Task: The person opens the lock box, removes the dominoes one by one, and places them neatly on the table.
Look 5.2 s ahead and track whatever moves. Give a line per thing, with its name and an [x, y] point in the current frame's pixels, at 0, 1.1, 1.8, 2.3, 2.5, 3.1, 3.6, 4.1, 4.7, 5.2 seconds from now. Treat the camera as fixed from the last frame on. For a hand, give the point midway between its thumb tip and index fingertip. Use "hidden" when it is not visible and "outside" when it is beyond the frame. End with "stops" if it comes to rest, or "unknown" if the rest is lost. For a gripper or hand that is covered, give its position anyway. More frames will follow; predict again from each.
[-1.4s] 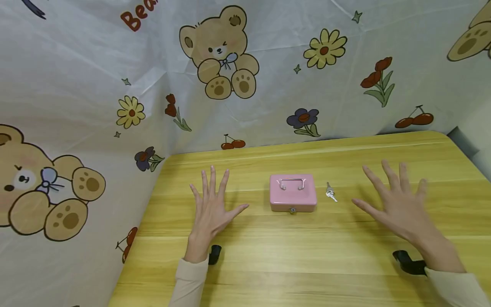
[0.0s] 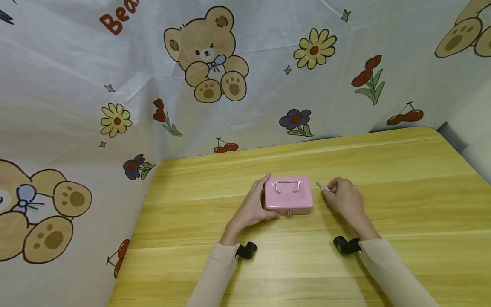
small silver keys on a ring: [324, 187] [319, 203] [301, 209] [297, 208] [296, 208] [295, 208] [295, 209] [292, 211] stops
left hand: [279, 195] [278, 191] [274, 186] [275, 185] [275, 186] [275, 186] stops
right hand: [330, 191] [323, 206] [305, 213] [302, 212] [301, 211] [299, 208] [298, 210] [294, 210] [294, 210] [308, 215]

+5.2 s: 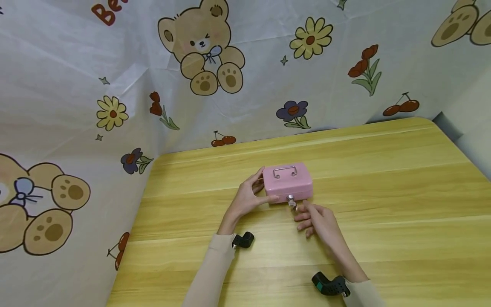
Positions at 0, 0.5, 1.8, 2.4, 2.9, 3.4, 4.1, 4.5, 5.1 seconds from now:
small silver keys on a ring: [292, 205] [291, 218] stops
left hand: [273, 182] [274, 189] [274, 190] [272, 184] [268, 170] [269, 161] [271, 169] [272, 187] [271, 187]
right hand: [305, 206] [324, 190] [308, 187] [309, 180] [308, 167] [307, 157] [312, 158] [305, 163] [287, 178]

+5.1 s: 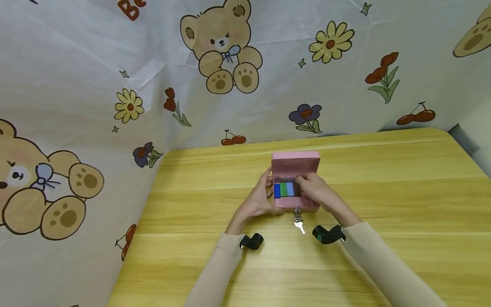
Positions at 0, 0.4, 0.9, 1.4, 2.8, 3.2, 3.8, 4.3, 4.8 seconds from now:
brown domino: [297, 189] [296, 188] [296, 187] [293, 186] [334, 194] stops
right hand: [299, 180] [302, 181] [301, 186] [300, 186] [340, 179] [301, 184] [296, 185] stops

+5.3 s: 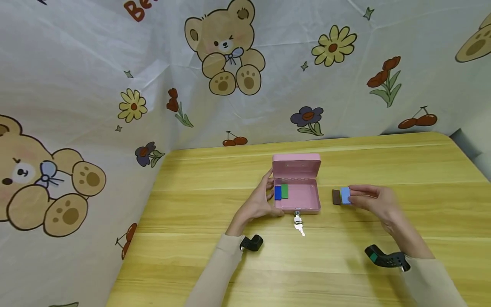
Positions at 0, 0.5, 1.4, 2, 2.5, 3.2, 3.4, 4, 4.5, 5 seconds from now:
green domino: [285, 191] [285, 191] [285, 191] [285, 191] [285, 191] [283, 192] [282, 191] [282, 191] [287, 187] [340, 190]
right hand: [351, 194] [352, 194] [347, 185] [301, 187] [293, 187] [291, 188] [289, 189] [289, 190] [294, 186] [347, 188]

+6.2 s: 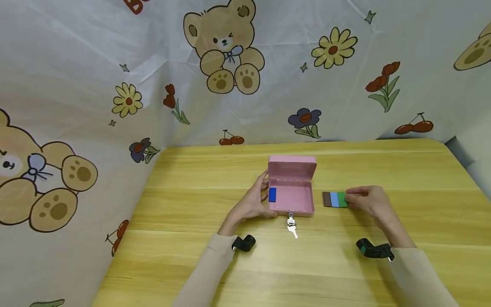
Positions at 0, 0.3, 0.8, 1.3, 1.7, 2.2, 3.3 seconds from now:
right hand: [351, 196] [344, 187] [288, 192] [282, 191] [279, 191] [276, 192] unknown

